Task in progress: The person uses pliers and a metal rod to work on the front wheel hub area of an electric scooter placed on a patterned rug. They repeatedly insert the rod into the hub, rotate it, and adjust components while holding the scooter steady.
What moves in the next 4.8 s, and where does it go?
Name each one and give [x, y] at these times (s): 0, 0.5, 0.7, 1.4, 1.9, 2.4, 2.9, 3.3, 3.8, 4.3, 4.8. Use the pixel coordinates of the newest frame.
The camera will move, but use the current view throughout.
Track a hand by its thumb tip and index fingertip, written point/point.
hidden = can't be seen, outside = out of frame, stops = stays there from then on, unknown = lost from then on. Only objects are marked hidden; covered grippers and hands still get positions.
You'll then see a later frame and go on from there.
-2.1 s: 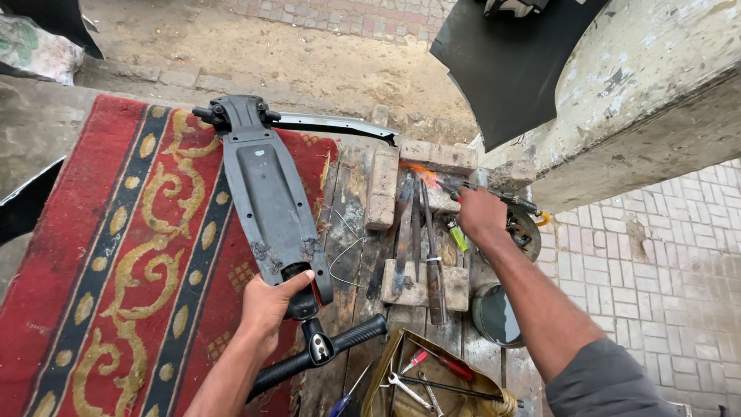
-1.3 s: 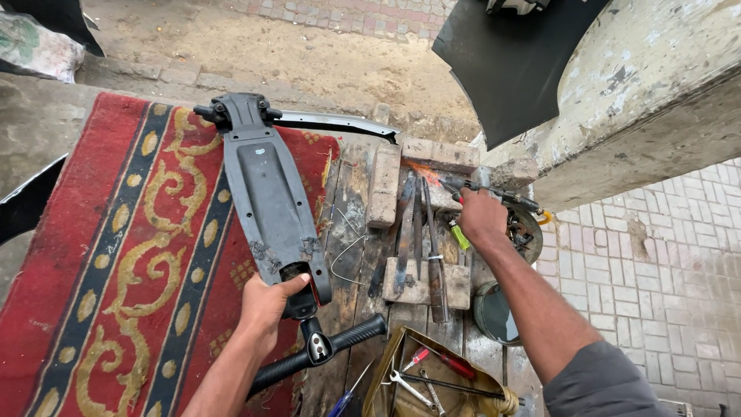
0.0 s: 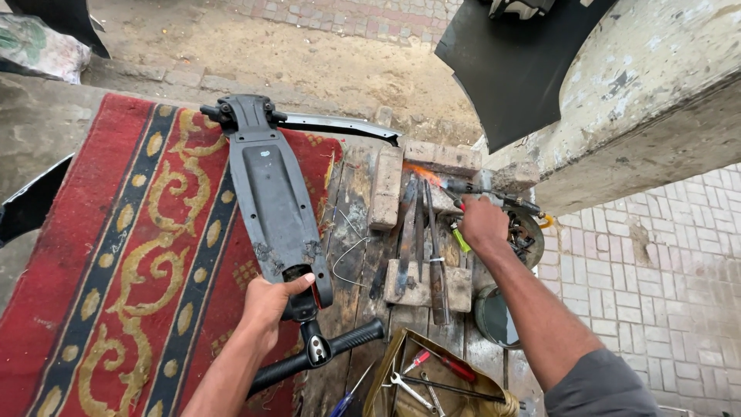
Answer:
gray kick scooter with black handlebar: [279, 212] [278, 213] [278, 212] [275, 213] [266, 218] [255, 224] [249, 224] stops
red-handled needle-nose pliers: [459, 202] [459, 203] [458, 199] [457, 201] [392, 253] [318, 292] [294, 293] [289, 295] [285, 296] stops
left hand: [314, 277]/[286, 282] [315, 276]/[287, 280] [314, 276]/[285, 280] [310, 279]/[267, 282] [296, 289]/[274, 282] [275, 292]/[251, 284] [265, 297]/[249, 281] [260, 299]/[246, 284] [257, 295]/[241, 286] [254, 299]/[241, 285] [249, 298]/[242, 289]
right hand: [462, 217]/[459, 203] [465, 219]/[460, 201] [467, 216]/[461, 199] [468, 215]/[459, 196] [407, 276]/[393, 247] [346, 302]/[325, 284] [332, 308]/[306, 288] [323, 308]/[299, 290] [324, 313]/[294, 289] stops

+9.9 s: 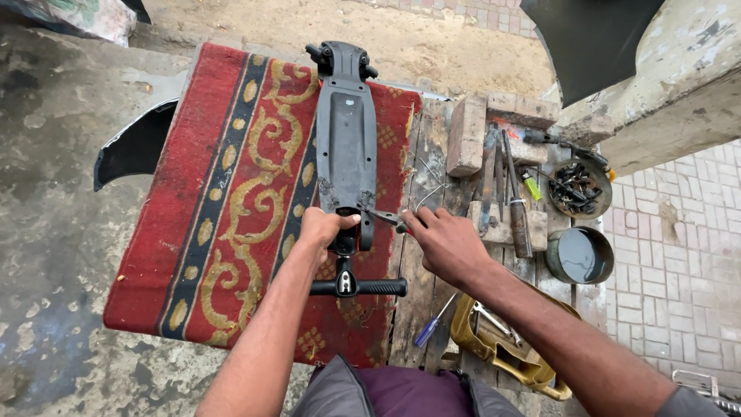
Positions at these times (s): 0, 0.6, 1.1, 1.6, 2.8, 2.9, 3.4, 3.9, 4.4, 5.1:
gray kick scooter with black handlebar: [347, 160] [348, 161] [347, 159] [349, 159] [347, 173] [346, 178] stops
red-handled needle-nose pliers: [396, 220] [398, 221] [399, 220] [400, 221] [439, 258] [439, 258] [439, 258] [439, 258] [439, 258] hidden
left hand: [360, 220]/[340, 223] [361, 220]/[340, 223] [361, 217]/[339, 221] [363, 216]/[340, 219] [354, 238]/[337, 237] [353, 243]/[337, 240] [381, 245]/[366, 247] [384, 242]/[370, 243] [388, 250]/[371, 253] [385, 250]/[370, 257]
right hand: [433, 241]/[408, 215] [433, 240]/[407, 215] [435, 245]/[409, 215] [437, 250]/[411, 217] [457, 269]/[459, 253] [472, 265]/[471, 251] [575, 246]/[594, 257] [559, 250]/[572, 260] [464, 248]/[463, 239] [417, 258]/[377, 231]

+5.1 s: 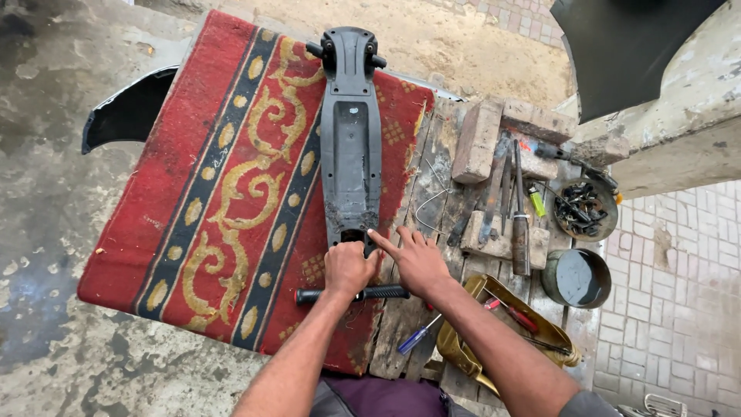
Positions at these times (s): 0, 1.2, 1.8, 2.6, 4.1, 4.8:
left hand: [378, 252]/[362, 257] [369, 253]/[361, 256] [368, 254]/[362, 258] [375, 254]/[362, 258] [377, 253]/[361, 254] [342, 244]/[323, 237]
right hand: [410, 264]/[372, 232] [387, 260]/[362, 222] [386, 264]/[372, 230] [384, 269]/[373, 223] [424, 271]/[432, 255] [419, 284]/[438, 276]

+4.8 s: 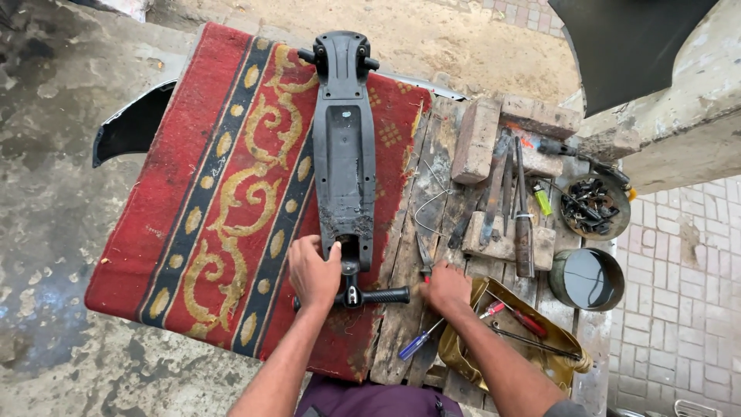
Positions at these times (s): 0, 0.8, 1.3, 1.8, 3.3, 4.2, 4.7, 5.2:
gray kick scooter with black handlebar: [345, 175] [362, 174] [375, 170] stops
red-handled needle-nose pliers: [427, 265] [468, 242] [504, 231] [555, 193] [546, 145] [559, 159] [560, 160] [552, 159]
left hand: [337, 248]/[319, 242] [368, 246]/[340, 243] [382, 243]/[352, 239] [392, 245]/[361, 240] [393, 244]/[366, 241] [391, 244]/[364, 242] stops
right hand: [420, 287]/[440, 278] [472, 255]/[473, 261] [512, 243]/[506, 247] [565, 213]/[563, 200] [564, 159]/[557, 171] [554, 172]/[572, 185] [556, 171]/[574, 175] [549, 173]/[572, 167]

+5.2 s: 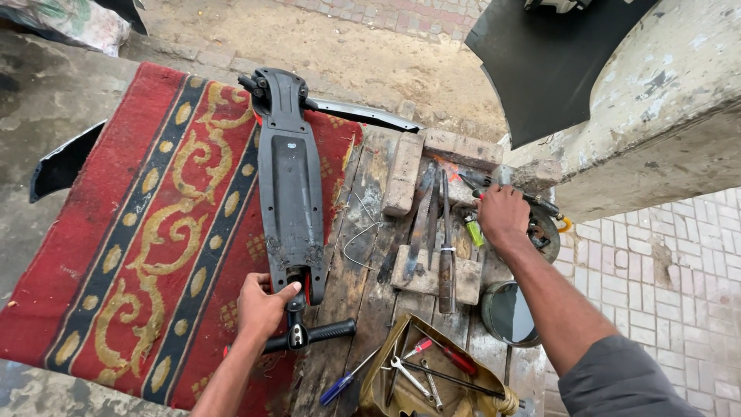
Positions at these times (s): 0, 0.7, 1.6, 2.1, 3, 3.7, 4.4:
gray kick scooter with black handlebar: [292, 208] [277, 209] [263, 212] stops
red-handled needle-nose pliers: [477, 191] [419, 220] [290, 273] [287, 274] [292, 274] [291, 273] [297, 275]
left hand: [297, 287]/[271, 282] [276, 287]/[258, 272] [255, 286]/[244, 263] stops
right hand: [475, 205]/[496, 199] [414, 229]/[431, 214] [324, 280]/[297, 267] [322, 281]/[291, 267] [325, 283]/[296, 268] [324, 283]/[297, 267] [328, 291]/[303, 271]

